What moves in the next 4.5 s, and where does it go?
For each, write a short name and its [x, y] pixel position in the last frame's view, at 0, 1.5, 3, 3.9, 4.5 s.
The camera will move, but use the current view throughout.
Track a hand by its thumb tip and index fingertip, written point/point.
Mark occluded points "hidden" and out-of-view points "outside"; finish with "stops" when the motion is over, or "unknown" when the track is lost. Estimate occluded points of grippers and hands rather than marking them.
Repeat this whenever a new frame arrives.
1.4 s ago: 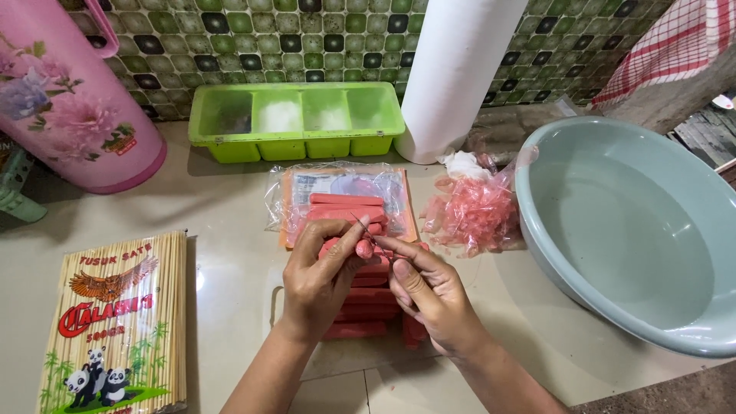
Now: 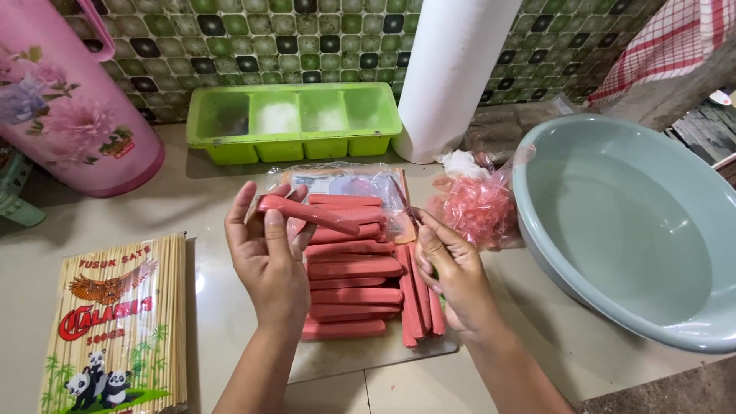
small knife with green handle: [416, 224] hidden [403, 265] [403, 251] [399, 256]
pink sausage: [308, 214] [288, 212] [338, 270] [332, 228] [311, 230]
left hand: [273, 214]/[253, 187] [253, 209]/[234, 196] [372, 264]/[369, 255] [343, 232]/[341, 215] [344, 231]/[345, 225]
right hand: [424, 230]/[415, 207] [481, 205]/[492, 193] [378, 274]/[386, 253] [403, 261]/[395, 235] [402, 264]/[391, 242]

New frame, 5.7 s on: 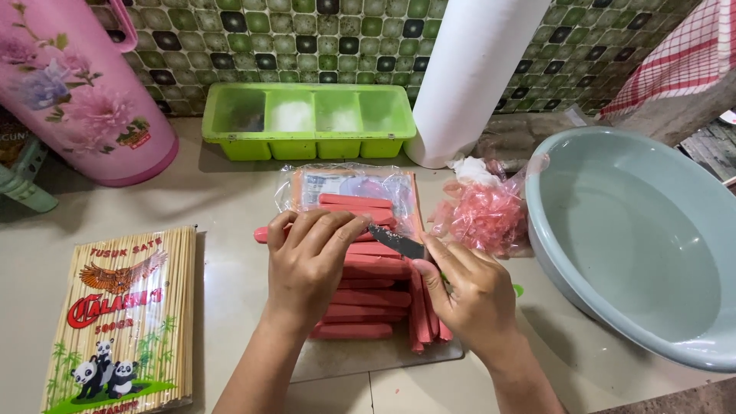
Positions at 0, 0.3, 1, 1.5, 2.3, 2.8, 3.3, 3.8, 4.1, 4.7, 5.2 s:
small knife with green handle: [428, 254] [427, 255] [436, 239] [410, 249] [397, 243] [411, 256] [410, 250] [408, 262] [401, 261] [404, 263] [420, 265]
pink sausage: [313, 232] [313, 234] [350, 231] [364, 240] [363, 249] [369, 243] [368, 249] [336, 225] [336, 227] [344, 231] [340, 236]
left hand: [345, 219]/[366, 219] [356, 223]/[361, 218] [362, 235]/[351, 203] [379, 251]/[374, 220] [379, 252]/[348, 200] [390, 252]/[370, 227] [390, 253]/[390, 240] [340, 227]/[341, 212] [348, 229]/[346, 216] [361, 235]/[358, 220] [355, 239]/[364, 225]
right hand: [420, 261]/[423, 235] [419, 263]/[422, 235] [436, 252]/[439, 233] [413, 268]/[399, 227] [411, 269]/[395, 233] [419, 256]/[404, 232] [420, 266]/[405, 235] [418, 271]/[412, 258] [411, 271]/[404, 261] [421, 275]/[410, 265] [426, 273]/[422, 260]

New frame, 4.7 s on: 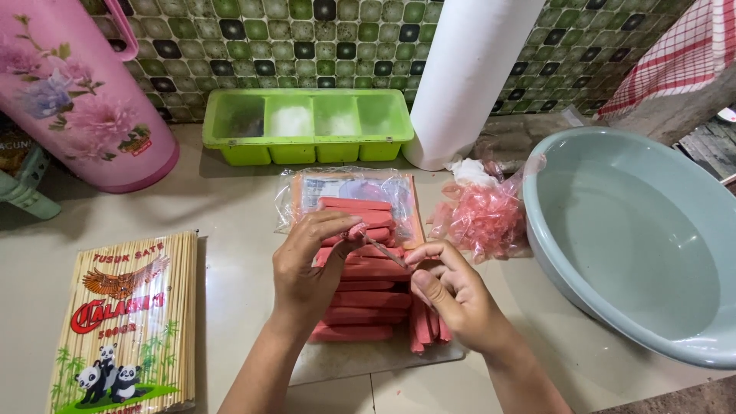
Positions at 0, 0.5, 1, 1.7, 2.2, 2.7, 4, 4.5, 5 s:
small knife with green handle: [403, 265] [419, 266] [422, 250] [407, 260] [411, 252] [434, 251] hidden hidden [403, 254]
pink sausage: [343, 233] [340, 238] [328, 233] [369, 252] [372, 253] [339, 220] [336, 230] [363, 247] [365, 248]
left hand: [359, 237]/[357, 222] [354, 241]/[363, 228] [380, 252]/[387, 251] [373, 252]/[385, 241] [390, 261]/[389, 246] [316, 220]/[304, 210] [331, 223]/[314, 189] [366, 252]/[373, 238] [375, 249]/[372, 239]
right hand: [419, 276]/[409, 266] [425, 274]/[421, 261] [424, 262]/[422, 253] [418, 270]/[397, 243] [418, 257]/[406, 242] [441, 234]/[424, 222] [446, 229]/[442, 203] [408, 280]/[389, 242] [414, 270]/[394, 243]

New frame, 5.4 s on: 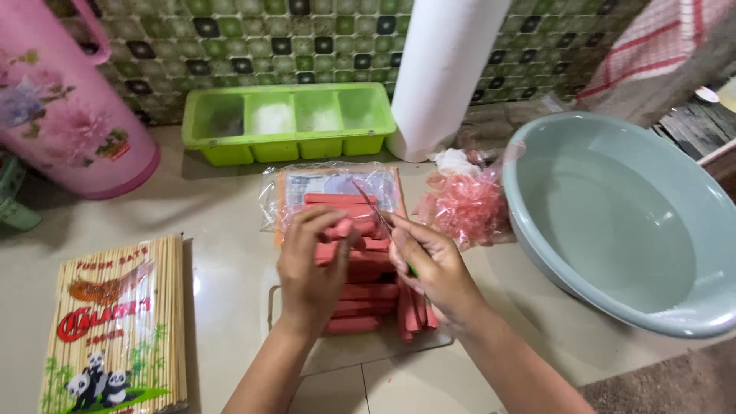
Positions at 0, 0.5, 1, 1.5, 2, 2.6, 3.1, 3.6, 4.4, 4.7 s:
small knife with green handle: [391, 233] [453, 238] [497, 193] [467, 224] [474, 216] [428, 241] [452, 270] [444, 295] [454, 300] [454, 300]
pink sausage: [338, 229] [338, 208] [301, 191] [339, 177] [342, 185] [332, 187] stops
bunch of pink sausages: [341, 214] [341, 214] [341, 214] [341, 214] [341, 214] [341, 214] [341, 214] [341, 214] [335, 209] [335, 193]
left hand: [351, 230]/[344, 212] [304, 206]/[298, 201] [272, 189]/[260, 176] [324, 169]/[311, 158] [324, 197]/[326, 175] [331, 273]/[336, 244] [332, 277]/[330, 254] [327, 279]/[326, 255] [306, 227]/[323, 195] [314, 205]/[324, 187]
right hand: [398, 231]/[382, 211] [455, 220]/[442, 206] [496, 188]/[497, 165] [451, 222]/[484, 190] [457, 213]/[480, 194] [409, 265]/[420, 234] [446, 274]/[444, 250] [443, 276]/[443, 255] [360, 225]/[352, 202] [357, 196]/[350, 189]

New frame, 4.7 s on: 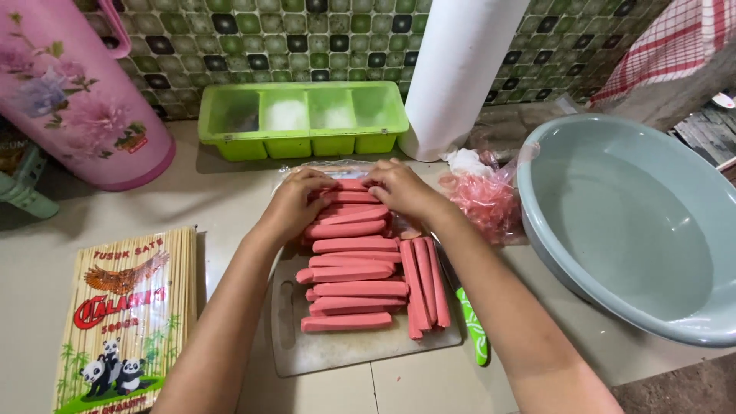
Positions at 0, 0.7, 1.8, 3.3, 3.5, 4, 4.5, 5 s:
bunch of pink sausages: [350, 215] [353, 219] [351, 186] stops
pink sausage: [347, 229] [347, 229] [347, 229] [353, 218] [346, 200] [344, 206] [344, 206] hidden
bunch of pink sausages: [354, 245] [354, 245] [354, 245] [354, 245] [354, 245] [354, 245] [347, 242] [346, 218]
left hand: [327, 202]/[337, 184] [325, 234]/[333, 214] [327, 199]/[337, 172] [316, 223]/[315, 221] [321, 216]/[310, 207] [306, 227]/[304, 210] [330, 256]/[323, 231] [333, 228]/[328, 200]
right hand: [370, 194]/[364, 187] [391, 233]/[387, 201] [375, 204]/[363, 173] [382, 220]/[382, 212] [379, 200]/[379, 194] [390, 220]/[383, 214] [386, 259]/[388, 244] [380, 236]/[377, 215]

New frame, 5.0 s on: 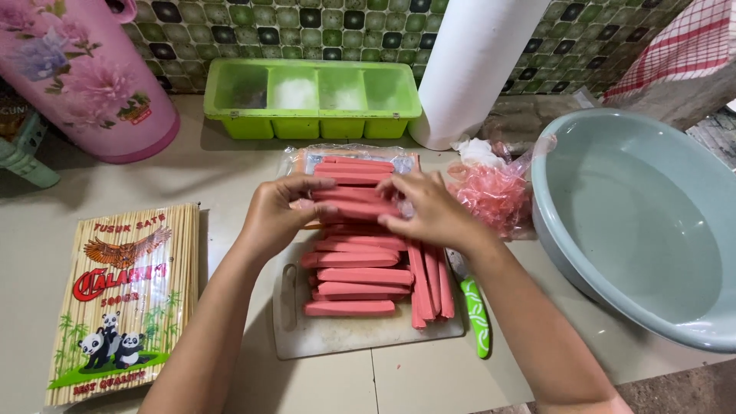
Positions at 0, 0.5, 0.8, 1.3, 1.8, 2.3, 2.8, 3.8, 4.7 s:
pink sausage: [350, 260] [350, 260] [350, 260] [351, 255] [335, 198] [354, 183] [359, 181] stops
pink sausage: hidden hidden hidden hidden [357, 234] [357, 234] [360, 228] [361, 203] [359, 198]
left hand: [339, 212]/[336, 183] [326, 209]/[336, 193] [324, 261]/[329, 239] [315, 256]/[315, 251] [296, 205]/[294, 198] [329, 187]/[326, 174] [324, 183]/[323, 169] [341, 208]/[336, 197] [336, 204]/[323, 175]
right hand: [387, 223]/[385, 201] [387, 209]/[387, 198] [401, 251]/[393, 245] [405, 252]/[402, 243] [395, 252]/[399, 250] [403, 252]/[399, 247] [398, 227]/[394, 224] [389, 209]/[390, 206] [398, 192]/[397, 179]

